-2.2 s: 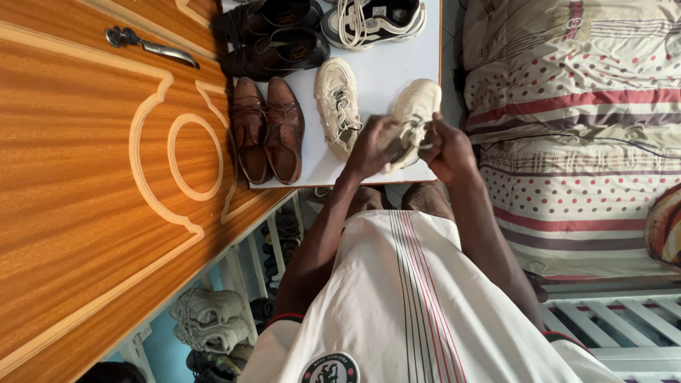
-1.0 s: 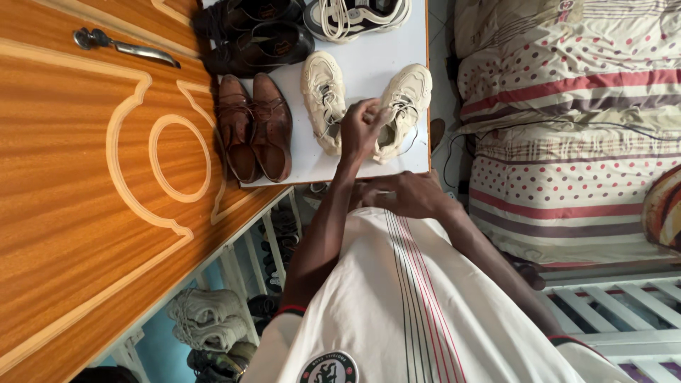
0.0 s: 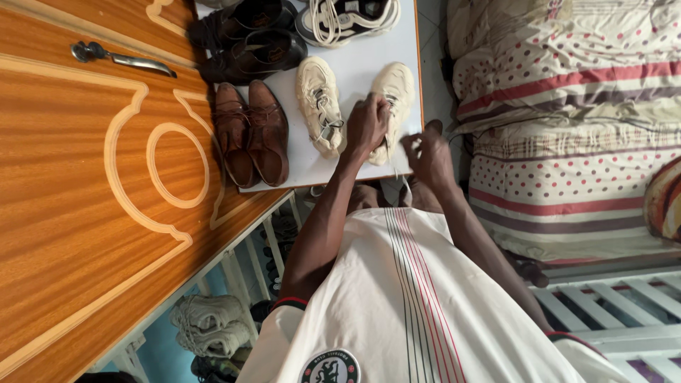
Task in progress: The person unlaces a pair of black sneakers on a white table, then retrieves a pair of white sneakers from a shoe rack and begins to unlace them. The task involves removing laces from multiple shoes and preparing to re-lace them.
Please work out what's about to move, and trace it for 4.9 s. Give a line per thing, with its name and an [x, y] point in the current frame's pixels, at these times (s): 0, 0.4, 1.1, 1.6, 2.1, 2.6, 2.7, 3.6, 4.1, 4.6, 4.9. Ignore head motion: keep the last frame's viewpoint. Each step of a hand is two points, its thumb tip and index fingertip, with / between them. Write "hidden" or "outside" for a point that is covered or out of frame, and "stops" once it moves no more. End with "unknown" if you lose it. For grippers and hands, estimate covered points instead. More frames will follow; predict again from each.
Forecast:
cream sneaker: [389, 110] [373, 99] [378, 101] [380, 103] [380, 113] [383, 118] [377, 115] [377, 115] [382, 114] [382, 117] [377, 112]
black shoelace: [390, 111] [387, 108] [381, 105] [381, 101] [388, 116] [379, 108] [381, 118] [377, 113] [383, 105] [380, 108] [380, 101]
left hand: [388, 106]/[381, 104] [400, 88]/[393, 76] [374, 93]/[371, 85] [377, 94]/[374, 92] [390, 124]/[383, 107] [381, 107]/[378, 93] [391, 117]/[388, 103] [379, 116]/[378, 114] [374, 89]/[371, 90] [370, 105]/[369, 105] [393, 130]/[388, 112]
right hand: [403, 149]/[403, 143] [380, 129]/[383, 131] [390, 175]/[393, 162] [397, 112]/[402, 94] [409, 123]/[410, 121] [392, 164]/[392, 157] [401, 130]/[402, 120] [389, 130]/[392, 115] [391, 125]/[397, 123] [393, 104]/[394, 106] [391, 85]/[390, 71]

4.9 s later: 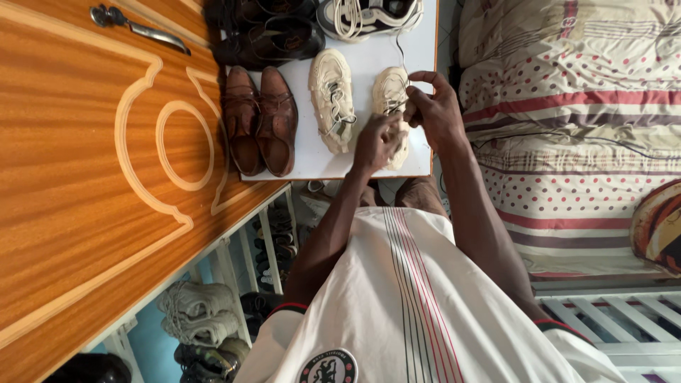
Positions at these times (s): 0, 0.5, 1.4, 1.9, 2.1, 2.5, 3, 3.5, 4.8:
black shoelace: [395, 104] [397, 111] [392, 108] [390, 117] [392, 113] [397, 103] [410, 111] [397, 103] [389, 93]
left hand: [403, 135]/[400, 117] [383, 112]/[382, 106] [392, 116]/[384, 110] [403, 106]/[390, 93] [410, 102]/[400, 75] [403, 116]/[402, 95] [418, 71]/[421, 73] [416, 153]/[408, 146] [379, 83]/[380, 81]
right hand: [409, 90]/[409, 76] [397, 203]/[391, 205] [397, 142]/[392, 137] [393, 126]/[398, 117] [389, 125]/[394, 121] [403, 100]/[405, 110] [398, 114]/[396, 111] [407, 104]/[413, 87] [413, 114]/[414, 112]

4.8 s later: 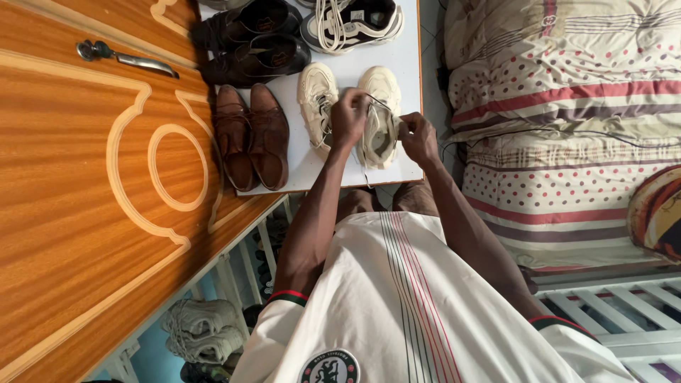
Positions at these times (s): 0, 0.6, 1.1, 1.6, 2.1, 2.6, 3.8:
black shoelace: [377, 103] [380, 106] [381, 106] [368, 101] [374, 109] [376, 117] [380, 122]
left hand: [365, 94]/[367, 92] [369, 90]/[377, 76] [378, 103]/[380, 106] [378, 105]/[361, 100] [369, 108]/[370, 101] [370, 109]/[375, 102] [383, 108]/[385, 100]
right hand: [401, 122]/[402, 120] [398, 125]/[401, 124] [399, 125]/[401, 124] [388, 107]/[392, 113] [410, 151]/[390, 158] [382, 133]/[389, 128] [397, 126]/[400, 128]

